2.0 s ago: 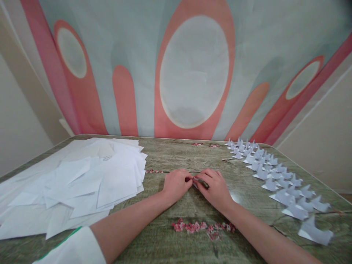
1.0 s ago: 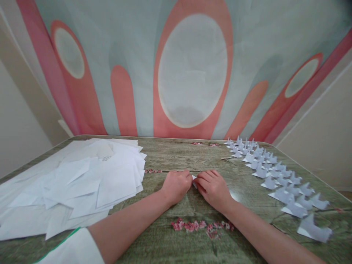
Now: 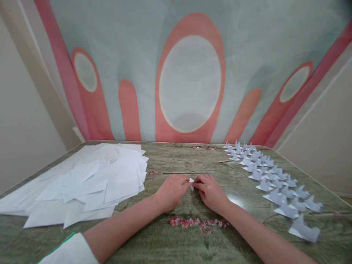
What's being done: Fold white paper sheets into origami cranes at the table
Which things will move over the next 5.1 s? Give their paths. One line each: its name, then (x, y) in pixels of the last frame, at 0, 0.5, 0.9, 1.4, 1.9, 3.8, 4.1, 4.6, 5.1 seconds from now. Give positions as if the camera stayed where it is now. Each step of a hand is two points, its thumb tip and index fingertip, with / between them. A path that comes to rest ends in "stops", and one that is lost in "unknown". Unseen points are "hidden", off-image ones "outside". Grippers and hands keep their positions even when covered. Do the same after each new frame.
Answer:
small folded white paper: (191, 183) (190, 195) stops
left hand: (185, 191)/(193, 186) (182, 209)/(191, 197) (183, 208)/(191, 199) (182, 210)/(193, 199) (182, 213)/(194, 202) (187, 210)/(191, 202) (188, 211)/(192, 202) stops
right hand: (200, 189)/(191, 187) (197, 193)/(188, 194) (195, 192)/(189, 194) (195, 192)/(189, 194) (194, 194)/(191, 196) (199, 207)/(189, 205) (203, 189)/(193, 190) (202, 191)/(192, 194) (192, 193)/(188, 192)

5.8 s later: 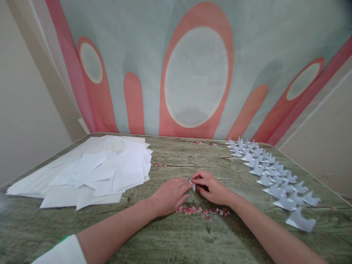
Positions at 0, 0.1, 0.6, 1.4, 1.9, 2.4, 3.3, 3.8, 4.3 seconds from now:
right hand: (199, 188)/(189, 185) (199, 189)/(189, 184) (196, 183)/(192, 185) (196, 179)/(196, 181) (197, 181)/(195, 181) (193, 180)/(193, 182) (194, 177)/(195, 175) (198, 184)/(193, 186) (198, 190)/(193, 189)

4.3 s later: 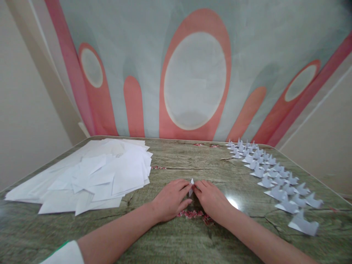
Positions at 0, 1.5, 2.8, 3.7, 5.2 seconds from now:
left hand: (191, 203)/(195, 189) (193, 205)/(195, 188) (194, 211)/(197, 190) (196, 214)/(195, 191) (188, 198)/(192, 189)
right hand: (198, 194)/(193, 192) (211, 203)/(190, 190) (206, 190)/(194, 188) (205, 193)/(192, 187) (196, 192)/(194, 195)

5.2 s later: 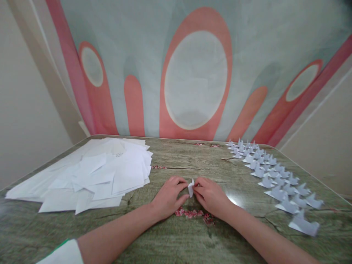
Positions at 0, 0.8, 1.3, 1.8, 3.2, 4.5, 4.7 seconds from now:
left hand: (188, 197)/(192, 189) (194, 198)/(199, 190) (190, 184)/(194, 184) (189, 186)/(192, 184) (188, 187)/(193, 184) (189, 184)/(192, 179) (189, 185)/(192, 179)

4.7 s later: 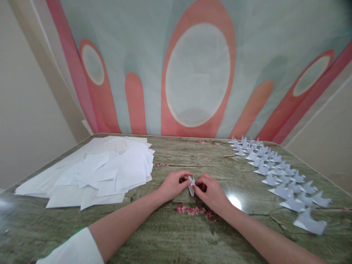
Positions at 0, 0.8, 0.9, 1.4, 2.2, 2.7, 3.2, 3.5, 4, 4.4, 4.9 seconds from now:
left hand: (191, 182)/(194, 176) (191, 184)/(192, 184) (191, 184)/(192, 184) (192, 187)/(192, 184) (192, 187)/(193, 181) (192, 186)/(194, 182) (193, 188)/(192, 188) (192, 187)/(191, 188) (192, 188)/(191, 188) (193, 195)/(195, 188) (194, 196)/(195, 188)
right hand: (195, 186)/(196, 189) (198, 188)/(194, 188) (198, 188)/(194, 188) (198, 188)/(197, 187) (198, 185)/(192, 185) (199, 189)/(192, 186) (197, 189)/(193, 187) (198, 189)/(194, 188) (201, 190)/(197, 190) (200, 189)/(196, 189) (205, 185)/(196, 186)

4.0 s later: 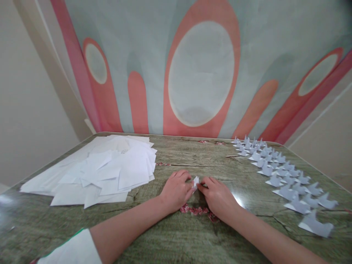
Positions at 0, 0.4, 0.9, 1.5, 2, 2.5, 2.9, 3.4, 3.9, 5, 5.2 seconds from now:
small folded white paper: (195, 183) (196, 181) (196, 183) (197, 181) (196, 182) (194, 182) (193, 183) (192, 182) (193, 184) (201, 176) (202, 177)
left hand: (195, 188)/(194, 188) (196, 195)/(198, 188) (197, 196)/(198, 188) (200, 203)/(199, 189) (196, 195)/(197, 191) (195, 190)/(195, 190) (192, 187)/(193, 185) (192, 186)/(192, 182) (193, 189)/(191, 182) (203, 175)/(201, 177) (203, 176)/(201, 180)
right hand: (204, 190)/(199, 190) (203, 189)/(199, 189) (208, 185)/(199, 186) (204, 190)/(200, 189) (204, 189)/(198, 189) (202, 191)/(194, 188) (202, 191)/(194, 188) (200, 191)/(192, 188) (202, 188)/(191, 186) (203, 176)/(206, 182) (204, 176)/(206, 183)

